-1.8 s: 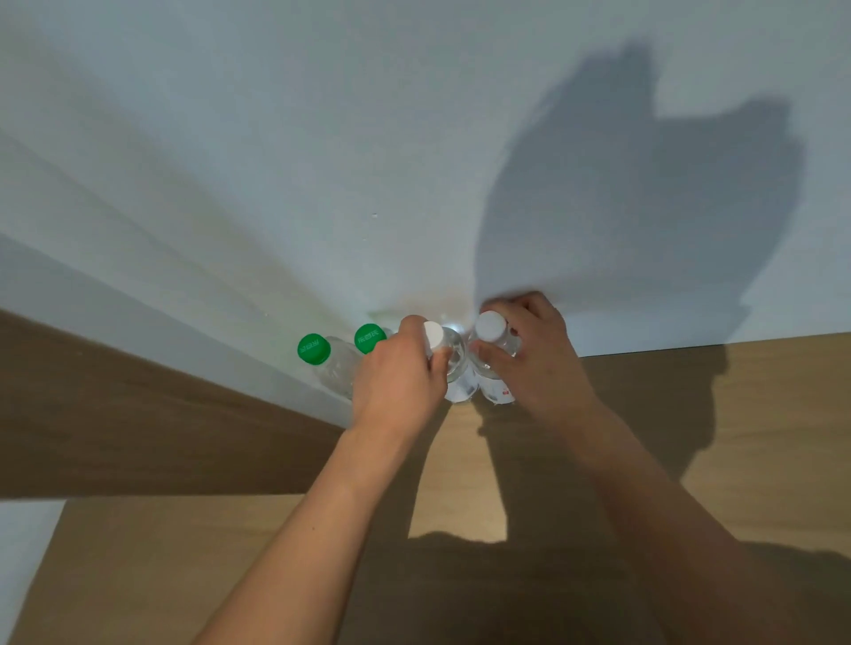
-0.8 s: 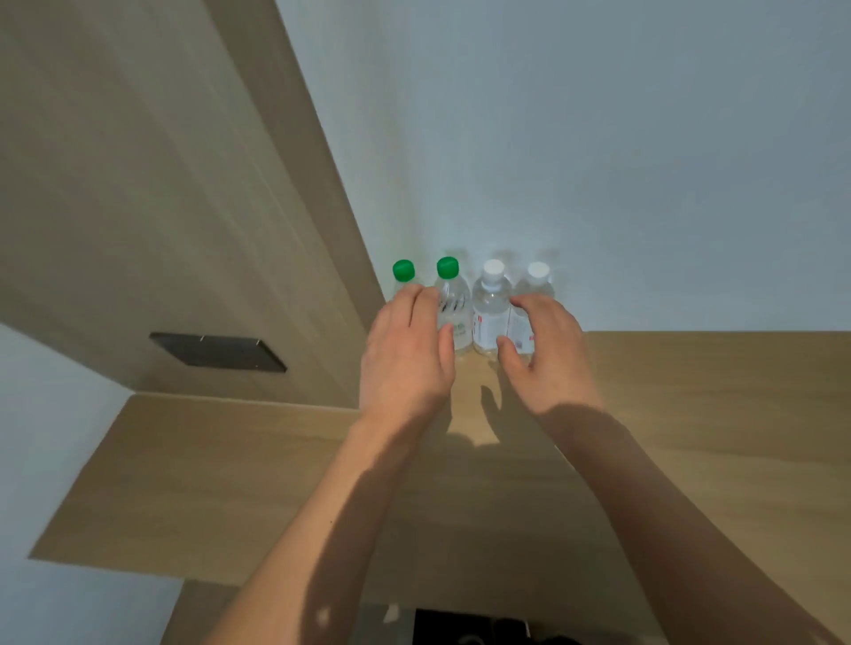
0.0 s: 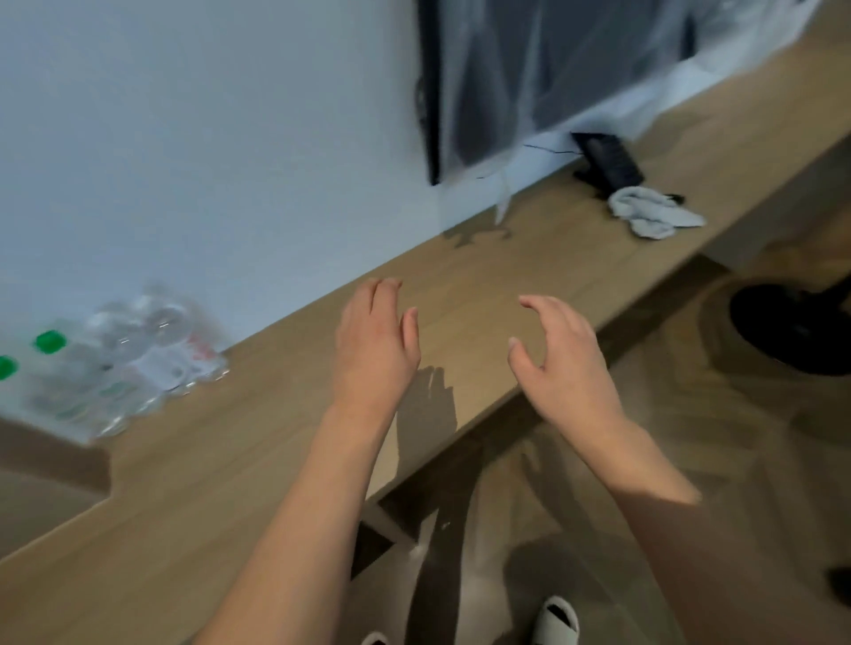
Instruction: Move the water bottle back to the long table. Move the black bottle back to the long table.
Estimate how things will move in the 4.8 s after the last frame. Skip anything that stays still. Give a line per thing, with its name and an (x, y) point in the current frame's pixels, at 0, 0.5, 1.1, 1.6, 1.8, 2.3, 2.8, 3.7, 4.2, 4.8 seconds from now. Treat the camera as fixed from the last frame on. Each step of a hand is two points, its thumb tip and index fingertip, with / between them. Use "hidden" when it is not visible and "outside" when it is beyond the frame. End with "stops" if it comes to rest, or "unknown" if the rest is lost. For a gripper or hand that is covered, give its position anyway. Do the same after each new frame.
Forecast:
left hand: (407, 308)/(394, 283) (804, 247)/(796, 218) outside outside outside outside outside outside outside outside
right hand: (514, 340)/(518, 300) outside outside outside outside outside outside outside outside outside

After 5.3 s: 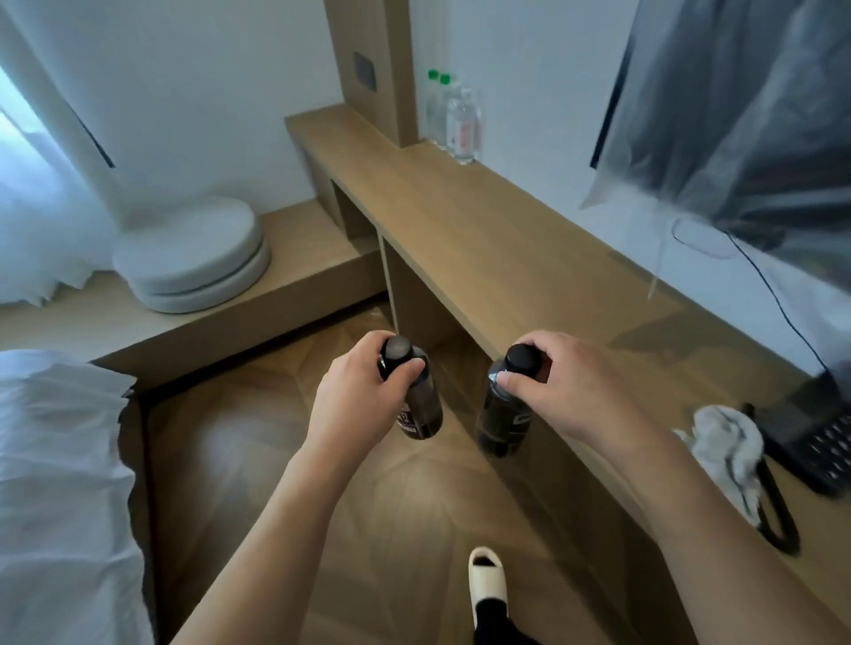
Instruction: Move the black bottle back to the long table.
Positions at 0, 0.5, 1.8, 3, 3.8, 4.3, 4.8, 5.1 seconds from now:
black bottle: (414, 391) (402, 258) (416, 123) (475, 138) (475, 138) (475, 138) hidden hidden
black bottle: (508, 403) (477, 252) (456, 146) (490, 154) (488, 157) (488, 157) (488, 157) hidden
left hand: (418, 358)/(407, 347) (401, 215)/(392, 207) (420, 96)/(416, 95) (454, 110)/(455, 111) (434, 96)/(438, 87) (455, 121)/(466, 114) (519, 239)/(544, 235) (572, 422)/(605, 428)
right hand: (498, 375)/(509, 359) (465, 216)/(474, 209) (449, 115)/(458, 115) (486, 126)/(491, 128) (459, 100)/(472, 92) (456, 136)/(481, 129) (486, 290)/(524, 299) (504, 483)/(551, 527)

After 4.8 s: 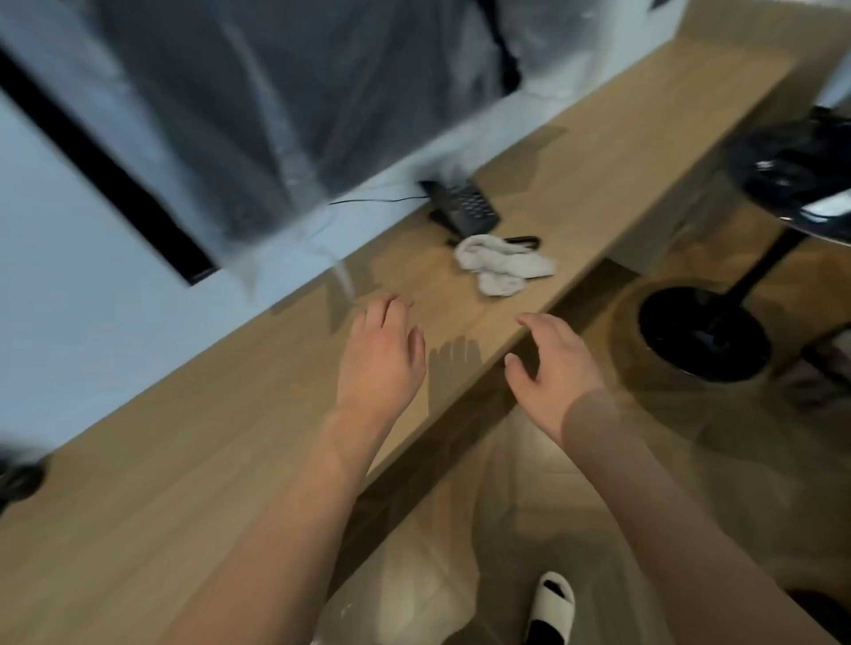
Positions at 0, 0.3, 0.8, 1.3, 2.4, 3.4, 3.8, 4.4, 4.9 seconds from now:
black bottle: hidden hidden outside outside outside outside (833, 96) (701, 187) (663, 342)
black bottle: hidden hidden hidden outside hidden outside outside (784, 112) (716, 234)
left hand: (414, 327)/(406, 302) (647, 276)/(644, 256) (748, 179)/(744, 163) (791, 118)/(787, 108) outside outside (847, 77)/(838, 75) (704, 167)/(694, 166) (650, 328)/(628, 343)
right hand: (508, 357)/(515, 317) (733, 317)/(745, 285) (810, 215)/(827, 192) outside outside outside outside (708, 147)/(705, 139) (626, 274)/(614, 258)

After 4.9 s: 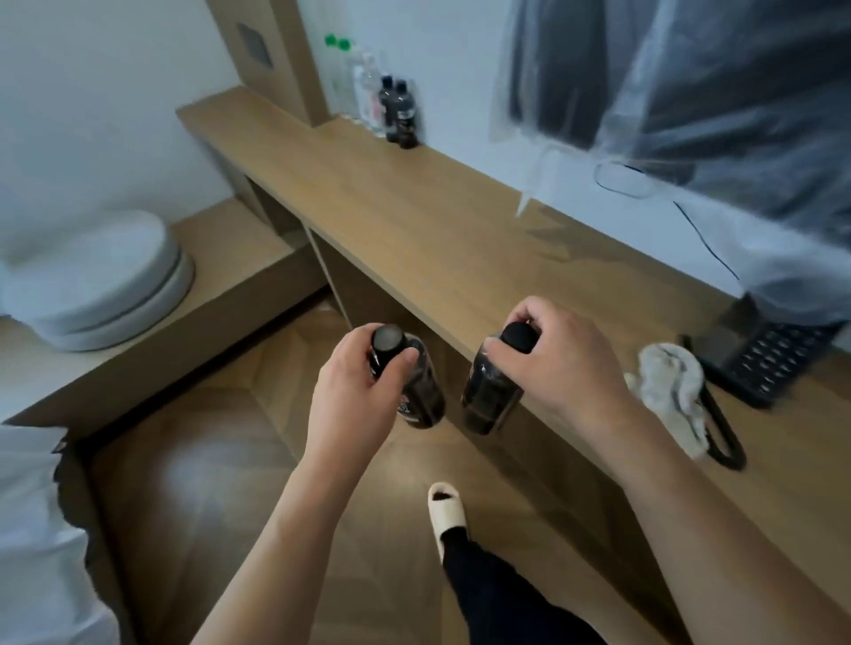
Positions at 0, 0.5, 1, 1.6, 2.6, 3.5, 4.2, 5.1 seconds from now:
black bottle: (410, 379) (306, 190) (297, 127) (350, 99) (411, 98) (397, 95) (397, 95) hidden
black bottle: (496, 380) (376, 168) (346, 113) (385, 89) (422, 103) (421, 104) (421, 104) hidden
left hand: (410, 349)/(398, 331) (304, 170)/(295, 158) (302, 114)/(300, 105) (355, 94)/(356, 89) (410, 96)/(412, 87) (340, 82)/(340, 71) (367, 98)/(378, 86) (544, 373)/(583, 373)
right hand: (483, 341)/(510, 337) (373, 171)/(392, 167) (354, 115)/(367, 112) (393, 96)/(402, 95) (423, 102)/(433, 104) (366, 79)/(379, 63) (376, 100)/(404, 80) (498, 447)/(560, 479)

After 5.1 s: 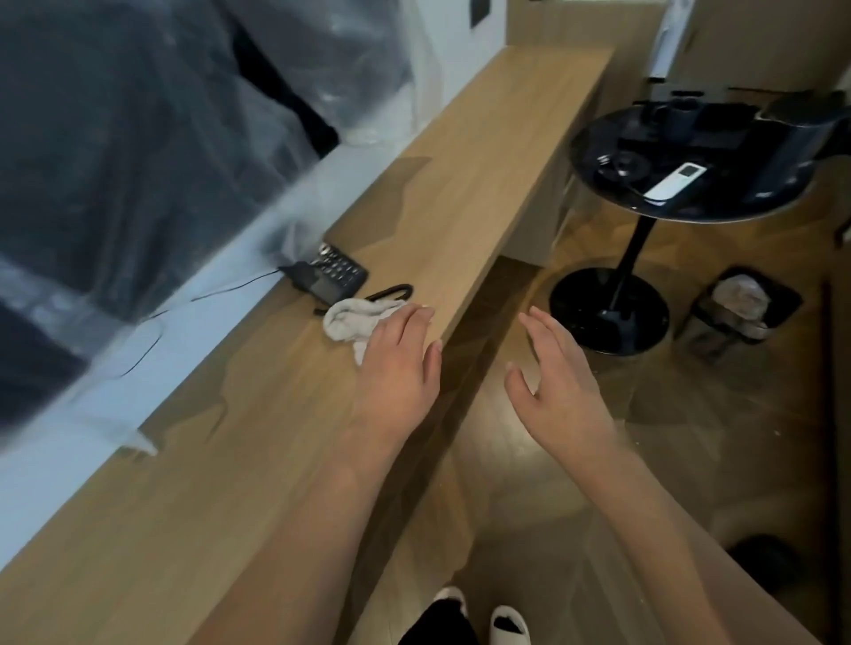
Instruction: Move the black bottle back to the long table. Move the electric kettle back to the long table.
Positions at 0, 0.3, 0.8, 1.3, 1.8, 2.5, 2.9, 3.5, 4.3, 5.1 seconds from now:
black electric kettle: (787, 146) (787, 146) (787, 146) (787, 146) (787, 146) (787, 146) (787, 146) (787, 146) (785, 137) (636, 111)
round black kettle base with cord: (621, 168) (621, 168) (621, 168) (621, 168) (621, 168) (621, 168) (629, 169) (649, 146) (669, 144) (552, 176)
left hand: (432, 342)/(427, 314) (539, 264)/(536, 241) (631, 173)/(631, 159) (681, 123)/(675, 112) (630, 127)/(618, 121) (648, 152)/(610, 143) (640, 166)/(602, 162) (659, 140)/(627, 135) (678, 140)/(649, 129) (559, 168)/(521, 171)
right hand: (510, 362)/(521, 312) (607, 292)/(625, 252) (688, 194)/(708, 166) (734, 141)/(745, 119) (708, 123)/(714, 108) (690, 131)/(692, 120) (705, 117)/(703, 96) (755, 104)/(766, 75) (784, 125)/(762, 95) (652, 112)/(604, 81)

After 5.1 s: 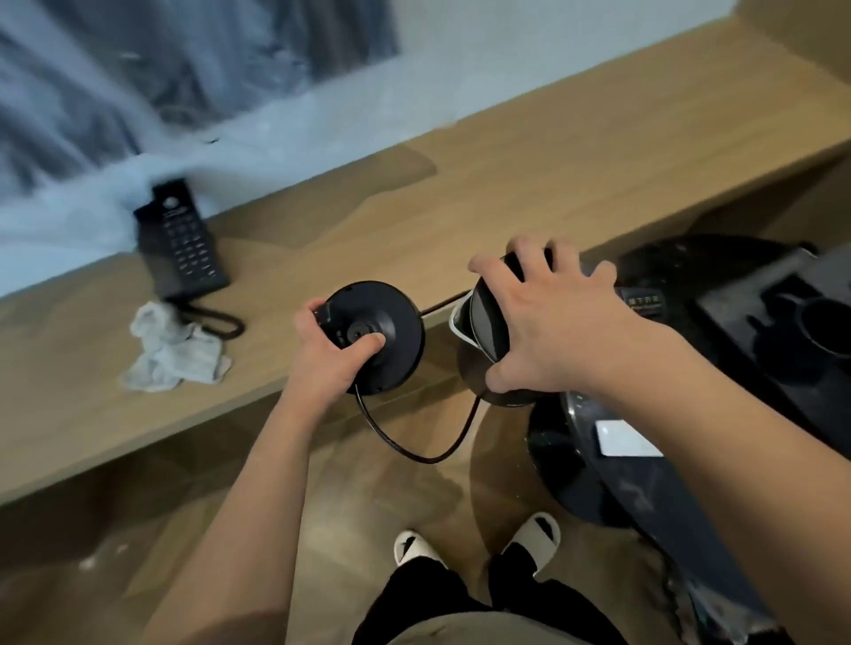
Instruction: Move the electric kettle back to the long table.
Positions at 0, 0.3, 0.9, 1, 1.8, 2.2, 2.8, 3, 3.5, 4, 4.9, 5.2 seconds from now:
black electric kettle: (525, 335) (305, 373) (39, 520) outside outside outside outside outside outside outside outside outside
round black kettle base with cord: (371, 336) (193, 417) outside outside outside outside outside outside outside outside outside outside
left hand: (377, 334)/(330, 304) (221, 412)/(156, 387) outside outside outside outside outside outside outside outside outside outside
right hand: (487, 377)/(471, 262) (263, 433)/(222, 330) outside outside outside outside outside outside outside outside outside outside

